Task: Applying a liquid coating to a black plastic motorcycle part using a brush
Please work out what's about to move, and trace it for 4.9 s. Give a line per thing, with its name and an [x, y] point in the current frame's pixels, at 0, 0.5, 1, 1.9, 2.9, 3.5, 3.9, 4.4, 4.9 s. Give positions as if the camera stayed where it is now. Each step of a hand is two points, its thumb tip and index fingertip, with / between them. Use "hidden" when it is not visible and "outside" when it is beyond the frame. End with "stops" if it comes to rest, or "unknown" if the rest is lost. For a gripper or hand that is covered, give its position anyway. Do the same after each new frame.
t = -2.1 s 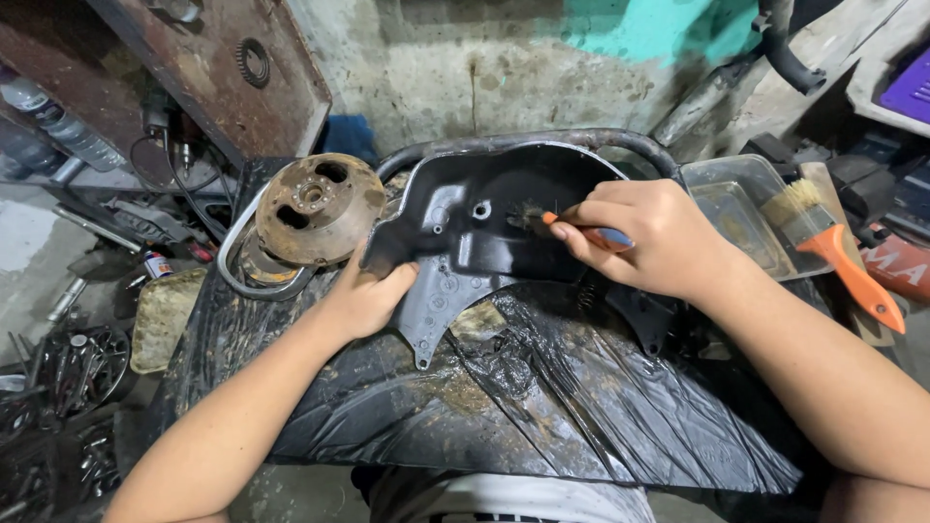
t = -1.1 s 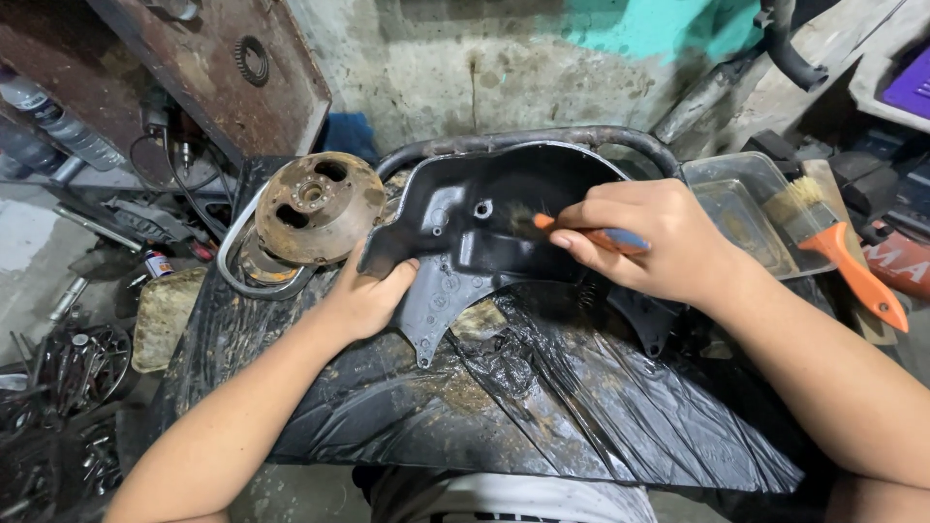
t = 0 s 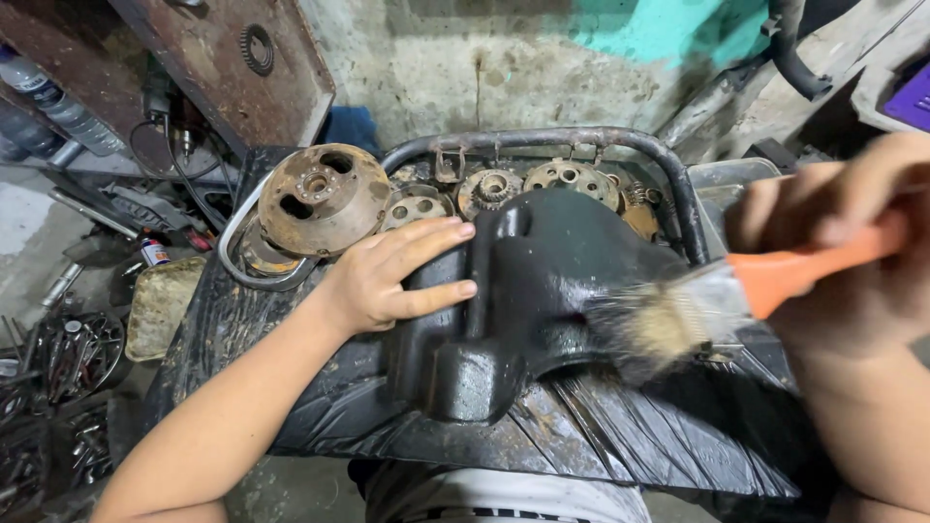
black plastic motorcycle cover: [530, 298] [534, 332] [530, 332] [538, 323] [534, 329] [538, 328] [536, 329] [529, 329] [528, 335]
orange-handled paintbrush: [756, 283] [623, 287] [686, 190] [691, 173] [696, 226] [653, 185] [650, 206] [626, 208] [639, 207]
left hand: [446, 288]/[472, 282] [422, 309]/[479, 242] [506, 320]/[537, 212] [566, 201]/[590, 223] [563, 220]/[585, 223] [551, 216]/[543, 228] [563, 218]/[561, 245] [557, 224]/[573, 242] [548, 233]/[561, 240]
right hand: [923, 187]/[831, 242] [694, 190]/[637, 267] [638, 171]/[664, 197] [664, 197]/[633, 196] [672, 246]/[636, 256] [631, 205]/[603, 214] [634, 209]/[605, 228] [643, 150]/[614, 192] [681, 169]/[644, 216]

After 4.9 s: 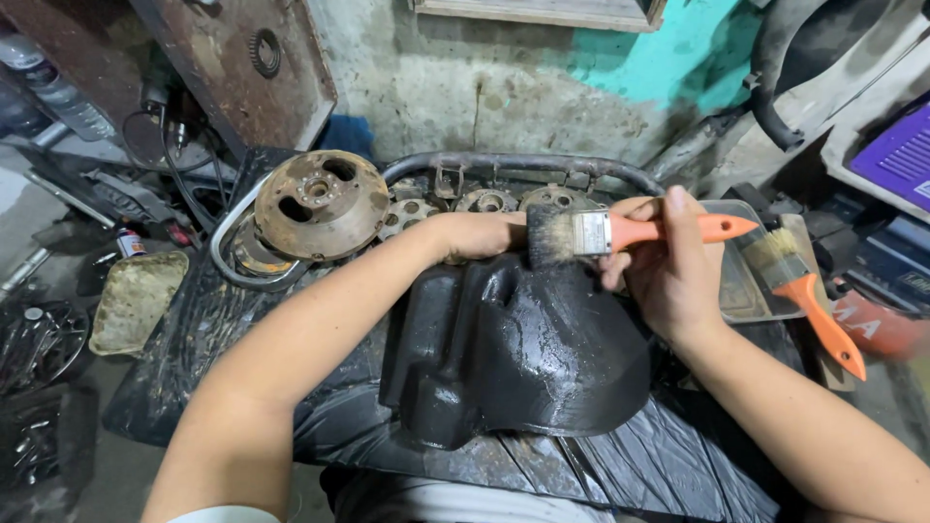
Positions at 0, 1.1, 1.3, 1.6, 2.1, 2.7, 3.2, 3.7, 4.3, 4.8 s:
black plastic motorcycle cover: [516, 349] [518, 345] [519, 342] [522, 345] [523, 346] [543, 320] [514, 246] [536, 260] [544, 256] [552, 293]
orange-handled paintbrush: [632, 232] [733, 299] [738, 301] [728, 270] [725, 248] hidden hidden [826, 259] [720, 238] [658, 158]
left hand: [542, 252]/[553, 259] [564, 241]/[595, 270] [563, 236]/[595, 265] [562, 240]/[590, 263] [557, 243]/[573, 258] [534, 224]/[591, 204] [455, 210]/[509, 198] [552, 339]/[561, 364] [497, 276]/[519, 170] [503, 329]/[507, 208]
right hand: [673, 200]/[636, 241] [711, 314]/[676, 312] [727, 327]/[688, 315] [689, 289]/[669, 274] [696, 262]/[670, 264] unknown

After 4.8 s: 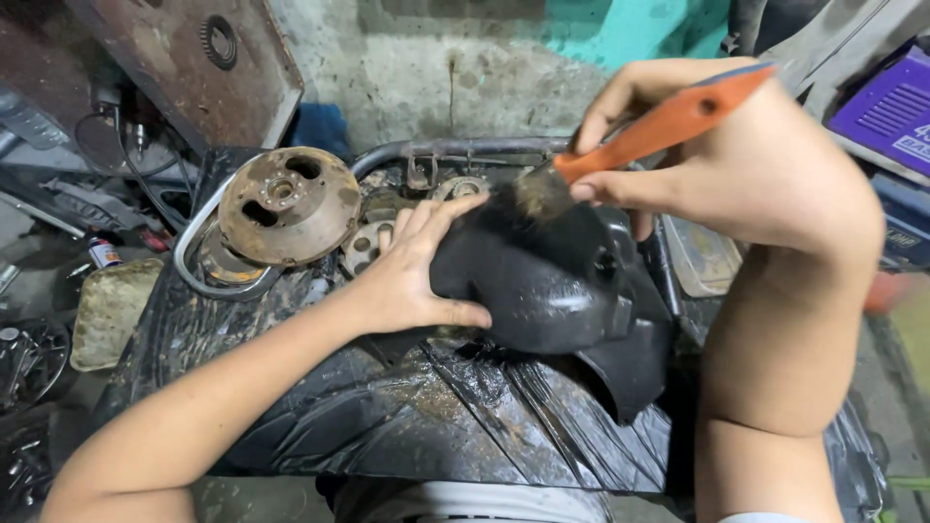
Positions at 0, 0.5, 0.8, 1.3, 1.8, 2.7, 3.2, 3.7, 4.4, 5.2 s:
black plastic motorcycle cover: [535, 283] [535, 275] [518, 249] [521, 240] [515, 243] [515, 244] [514, 243] [512, 247] stops
orange-handled paintbrush: [632, 142] [639, 135] [629, 145] [623, 120] [608, 117] [644, 134] [676, 140] [641, 133] [544, 203] [481, 240]
left hand: [486, 325]/[482, 199] [469, 302]/[469, 203] [463, 271]/[455, 184] [455, 257]/[458, 170] [481, 231]/[491, 133] [459, 169]/[487, 144] [459, 169]/[486, 143] [456, 172]/[485, 148] [459, 173]/[479, 146] [459, 171]/[481, 161]
right hand: [571, 190]/[589, 160] [612, 166]/[585, 151] [609, 171]/[578, 158] [607, 119]/[578, 123] [590, 109]/[571, 124] [622, 138]/[594, 141] [657, 160]/[625, 144] [606, 154]/[574, 134] [511, 236]/[481, 219] [452, 268]/[437, 248]

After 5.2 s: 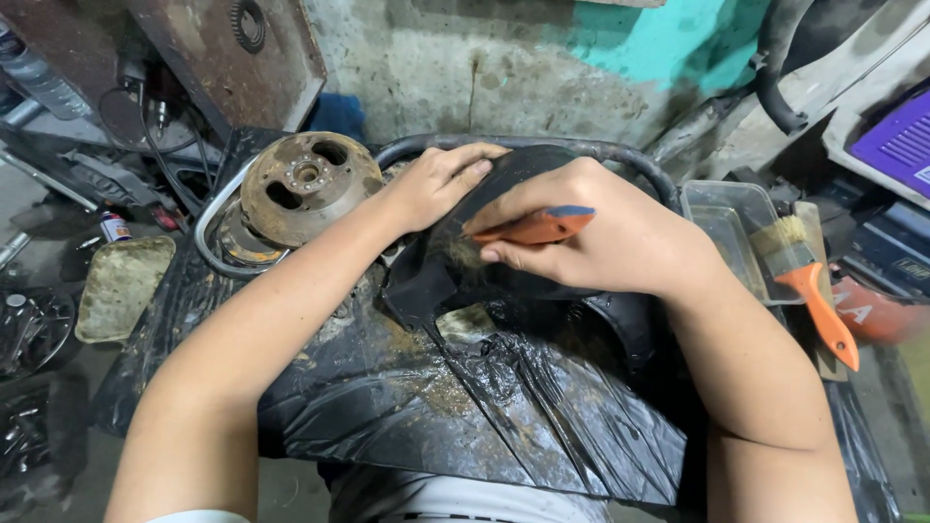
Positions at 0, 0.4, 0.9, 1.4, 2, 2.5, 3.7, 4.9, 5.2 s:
black plastic motorcycle cover: [530, 250] [515, 239] [535, 246] [542, 242] [540, 244] [541, 244] [541, 245] [525, 255] [525, 255]
orange-handled paintbrush: [516, 231] [580, 242] [710, 182] [715, 194] [681, 229] [756, 178] [732, 161] [554, 172] [564, 206]
left hand: [490, 163]/[511, 156] [488, 161]/[510, 155] [486, 158]/[511, 153] [484, 158]/[503, 158] [485, 158]/[501, 160] [485, 157]/[501, 156] [484, 160]/[499, 155] [487, 148]/[499, 116] [473, 158]/[460, 125]
right hand: [485, 257]/[471, 236] [539, 258]/[527, 251] [666, 221]/[646, 194] [708, 227]/[672, 212] [672, 270]/[635, 257] [702, 224]/[680, 193] [693, 195]/[677, 157] [516, 185]/[543, 178] [528, 223]/[540, 213]

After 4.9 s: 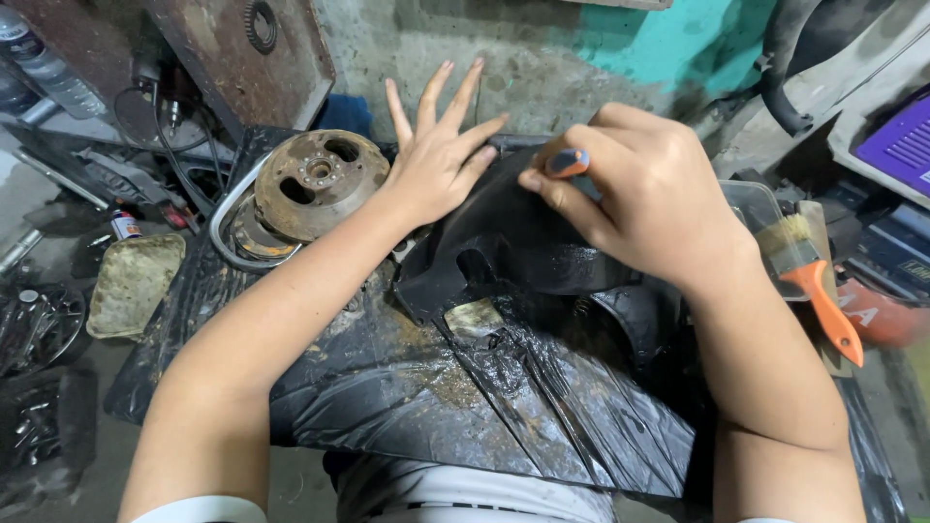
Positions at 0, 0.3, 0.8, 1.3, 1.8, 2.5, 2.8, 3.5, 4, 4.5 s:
orange-handled paintbrush: [564, 166] [574, 198] [573, 233] [585, 201] [576, 278] [771, 82] [722, 150] [682, 164] [708, 276] [726, 217]
left hand: [496, 145]/[508, 114] [482, 156]/[469, 123] [482, 158]/[469, 121] [482, 159]/[470, 121] [482, 159]/[470, 121] [486, 166]/[472, 121] [490, 152]/[471, 121] [491, 170]/[474, 122] [492, 176]/[474, 122] [490, 178]/[475, 121]
right hand: [527, 178]/[554, 172] [539, 215]/[550, 205] [543, 243]/[552, 234] [560, 219]/[558, 224] [552, 302]/[606, 290] [728, 79]/[731, 85] [690, 168]/[703, 159] [646, 198]/[649, 179] [676, 322]/[639, 298] [701, 239]/[687, 214]

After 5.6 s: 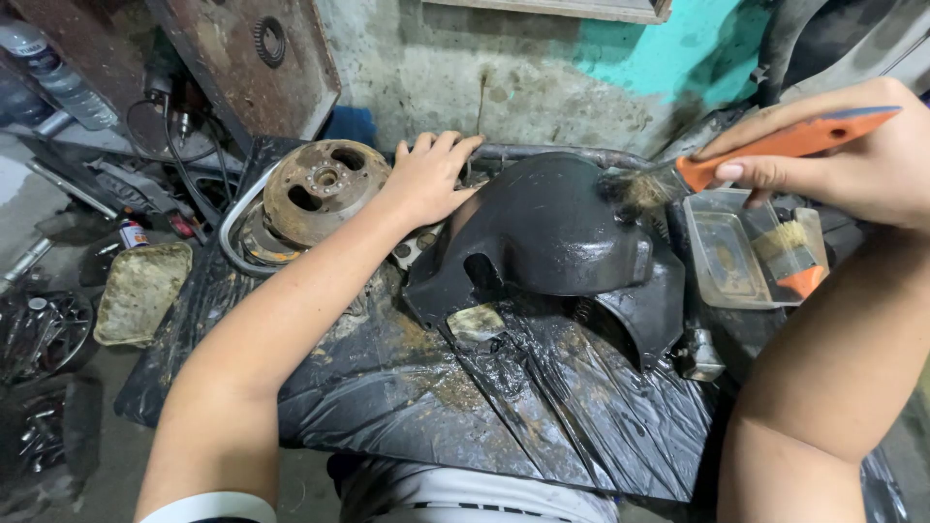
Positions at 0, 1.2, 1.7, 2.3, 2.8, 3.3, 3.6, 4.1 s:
orange-handled paintbrush: [741, 158] [736, 248] [730, 206] [612, 302] [633, 185] [527, 239] [511, 302] [498, 314]
right hand: [722, 179]/[709, 153] [720, 283]/[701, 254] [708, 226]/[683, 196] [615, 337]/[571, 303] [600, 209]/[594, 167] [513, 266]/[499, 235] [497, 332]/[486, 302] [486, 340]/[472, 303]

